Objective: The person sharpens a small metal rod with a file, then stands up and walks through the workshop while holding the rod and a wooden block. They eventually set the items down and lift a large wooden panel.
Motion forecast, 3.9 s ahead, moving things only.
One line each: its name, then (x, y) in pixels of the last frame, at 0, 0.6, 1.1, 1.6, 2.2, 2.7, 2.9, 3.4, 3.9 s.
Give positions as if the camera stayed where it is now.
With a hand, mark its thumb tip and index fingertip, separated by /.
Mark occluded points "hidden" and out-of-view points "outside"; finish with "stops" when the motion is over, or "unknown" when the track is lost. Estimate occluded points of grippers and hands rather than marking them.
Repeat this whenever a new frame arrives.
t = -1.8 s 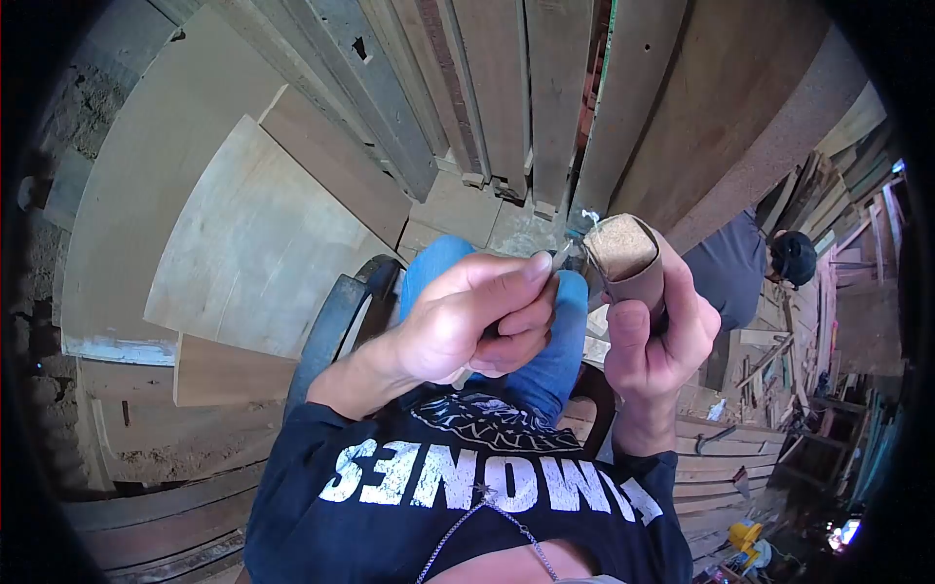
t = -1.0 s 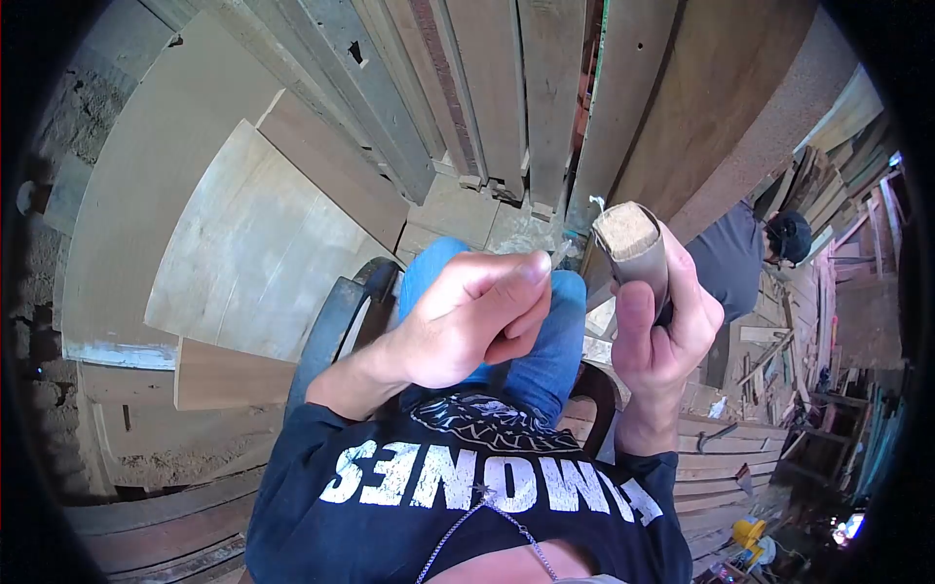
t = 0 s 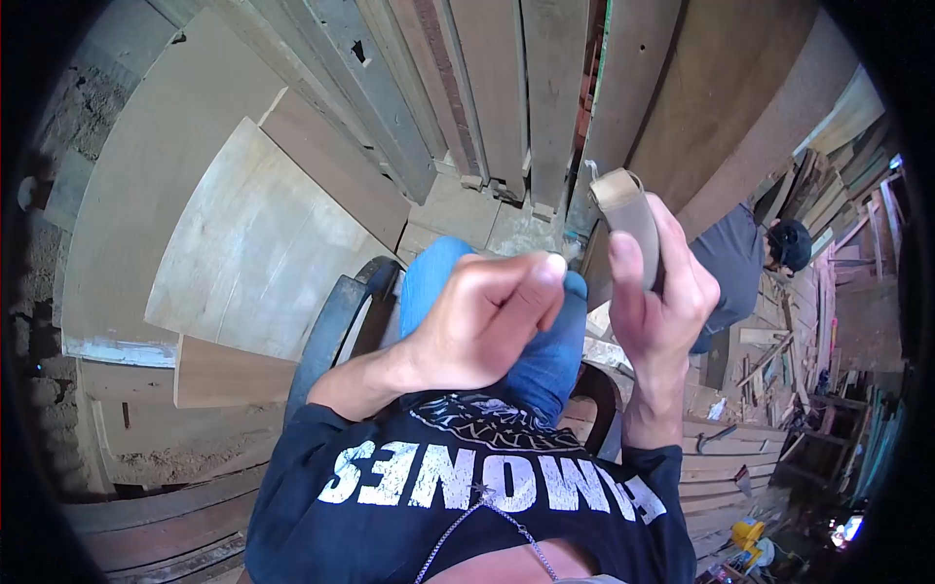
sandpaper-wrapped wooden block: (625, 222) (607, 239) (632, 263) (641, 240) (599, 261) (657, 266) (642, 284) (660, 238) (624, 272)
left hand: (553, 265)/(532, 322) (556, 280)/(538, 316) (558, 273)/(544, 306) (549, 275)/(542, 299) (556, 279)/(547, 291) (553, 273)/(540, 294) (566, 279)/(553, 290) (553, 265)/(547, 290) (568, 283)/(559, 296)
right hand: (608, 231)/(642, 192) (587, 260)/(628, 213) (606, 289)/(640, 234) (618, 249)/(654, 207) (577, 273)/(622, 221) (636, 291)/(662, 231) (608, 325)/(653, 241) (642, 253)/(666, 210) (591, 285)/(650, 223)

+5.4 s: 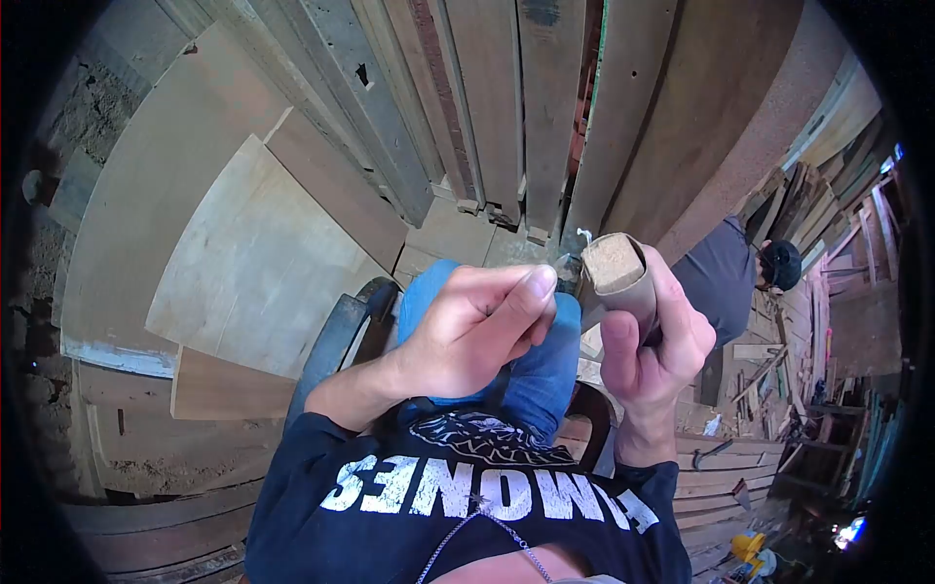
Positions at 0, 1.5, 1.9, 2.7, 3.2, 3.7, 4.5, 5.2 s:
small metal rod: (561, 263) (558, 265) (554, 260) (559, 264) (559, 254) (555, 251) (548, 235) (550, 251)
sandpaper-wrapped wooden block: (621, 282) (624, 270) (600, 282) (603, 282) (601, 268) (593, 252) (590, 253) (580, 257)
left hand: (542, 269)/(529, 338) (542, 255)/(515, 336) (537, 256)/(514, 334) (544, 254)/(515, 338) (546, 245)/(523, 326) (541, 247)/(519, 321) (537, 241)/(533, 310) (539, 257)/(541, 314)
right hand: (592, 304)/(636, 242) (602, 287)/(634, 238) (572, 304)/(619, 248) (575, 310)/(622, 251) (579, 292)/(615, 236) (573, 271)/(607, 221) (572, 268)/(593, 227) (583, 258)/(572, 248)

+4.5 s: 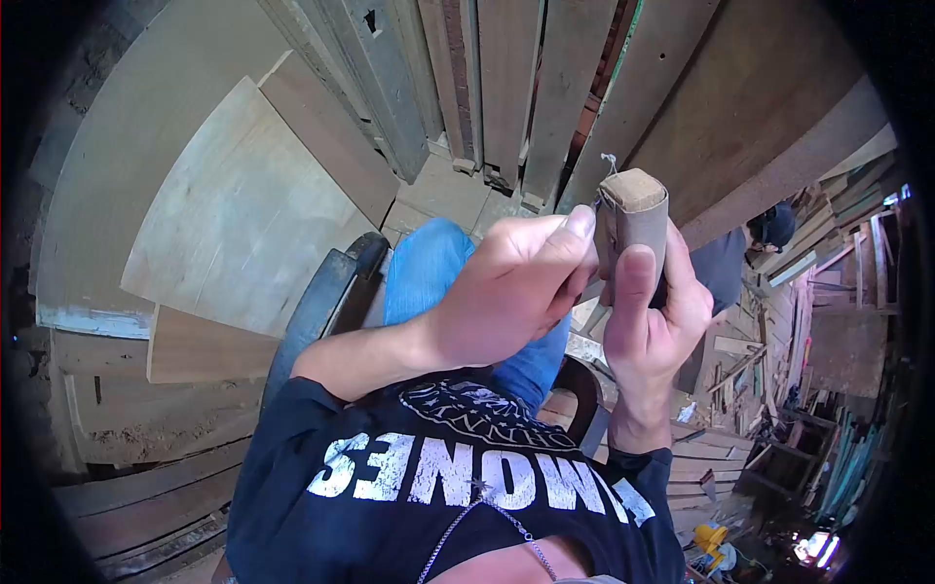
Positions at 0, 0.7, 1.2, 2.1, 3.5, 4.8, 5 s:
sandpaper-wrapped wooden block: (633, 232) (617, 234) (625, 259) (610, 251) (620, 242) (622, 241) (624, 236)
left hand: (582, 211)/(568, 286) (582, 229)/(572, 292) (565, 217)/(571, 294) (577, 212)/(581, 273) (589, 212)/(579, 267) (587, 212)/(577, 258) (585, 220)/(571, 266)
right hand: (616, 246)/(635, 204) (625, 236)/(607, 223) (649, 241)/(619, 245) (627, 232)/(605, 246) (629, 228)/(620, 231) (618, 224)/(623, 220) (620, 217)/(623, 214)

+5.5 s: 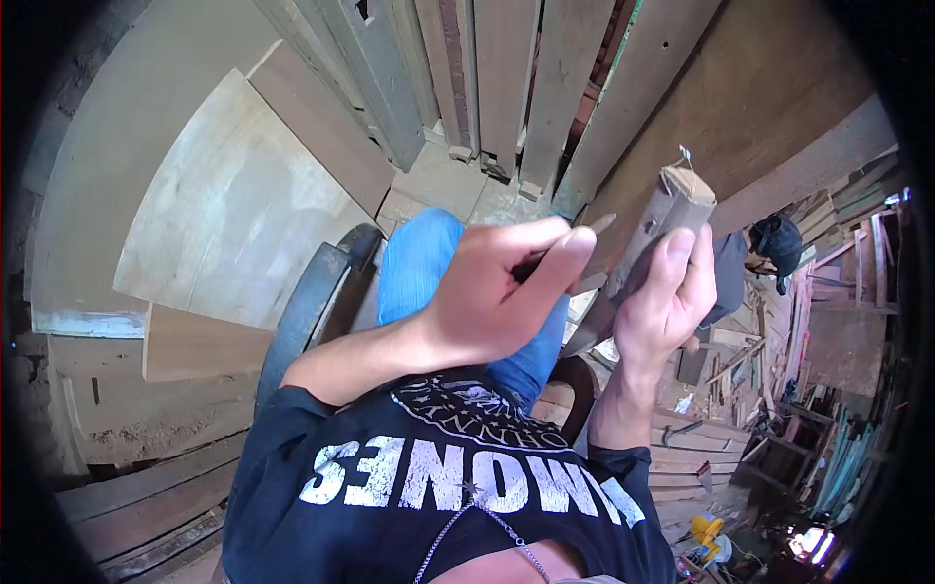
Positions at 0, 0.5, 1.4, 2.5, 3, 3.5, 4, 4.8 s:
small metal rod: (596, 228) (623, 272) (607, 299) (567, 305) (549, 312) (347, 261) (344, 286) (338, 288)
sandpaper-wrapped wooden block: (657, 238) (687, 276) (667, 301) (591, 345) (595, 347) (625, 411) (587, 443) (589, 446)
left hand: (580, 243)/(560, 285) (595, 282)/(591, 281) (603, 301)/(591, 297) (580, 285)/(547, 332) (561, 296)/(528, 342) (381, 247)/(343, 269) (361, 288)/(326, 300) (335, 289)/(330, 293)
right hand: (669, 225)/(653, 215) (650, 291)/(670, 239) (624, 309)/(653, 282) (579, 349)/(589, 347) (583, 353)/(591, 351) (609, 408)/(641, 394) (577, 433)/(602, 421) (582, 438)/(603, 444)

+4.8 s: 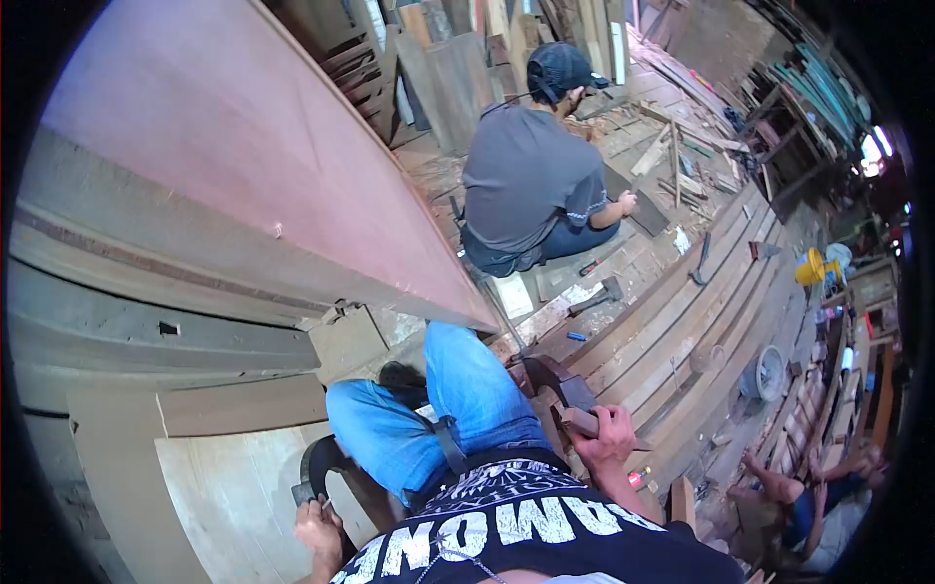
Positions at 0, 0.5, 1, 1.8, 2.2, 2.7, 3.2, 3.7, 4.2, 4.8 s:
small metal rod: (323, 504) (322, 506) (313, 476) (295, 390) (348, 432) (403, 256) (432, 211) (426, 211) (647, 194) (861, 278)
sandpaper-wrapped wooden block: (587, 423) (589, 425) (590, 426) (598, 429) (591, 447) (591, 444) (488, 522) (599, 490) (708, 434) (769, 446)
left hand: (322, 506)/(322, 511) (325, 505)/(320, 503) (324, 492)/(319, 495) (316, 401)/(286, 404) (354, 450)/(321, 426) (443, 287)/(373, 321) (471, 240)/(408, 279) (460, 244)/(408, 288) (676, 221)/(637, 245) (871, 301)/(856, 301)
right hand: (576, 424)/(597, 410) (577, 425)/(598, 414) (581, 428)/(602, 416) (574, 437)/(601, 421) (581, 446)/(607, 448) (589, 448)/(606, 446) (472, 525)/(499, 527) (503, 489)/(517, 489) (699, 430)/(698, 446) (770, 437)/(759, 453)

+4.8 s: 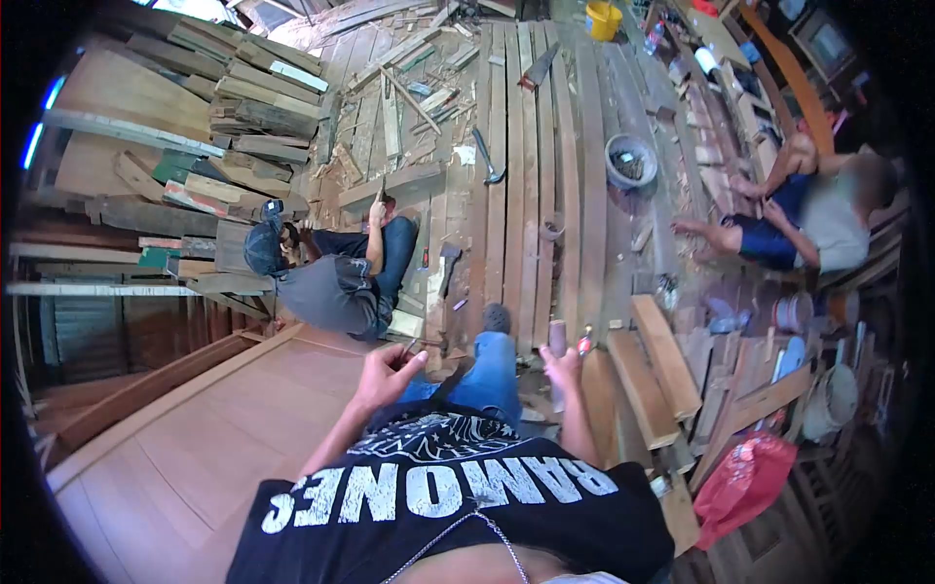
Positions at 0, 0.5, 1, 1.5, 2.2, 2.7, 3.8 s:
small metal rod: (408, 347) (449, 304) (488, 278) (476, 192) (442, 55) outside outside
sandpaper-wrapped wooden block: (557, 347) (589, 374) (578, 358) (583, 272) (575, 91) (578, 17) outside
left hand: (424, 355)/(412, 369) (469, 316)/(455, 333) (512, 287)/(495, 307) (499, 199)/(486, 223) (459, 53)/(456, 70) outside/(475, 8) outside
right hand: (545, 348)/(553, 356) (574, 362)/(577, 369) (564, 349)/(566, 352) (562, 270)/(567, 273) (556, 88)/(563, 101) (564, 16)/(569, 26) outside

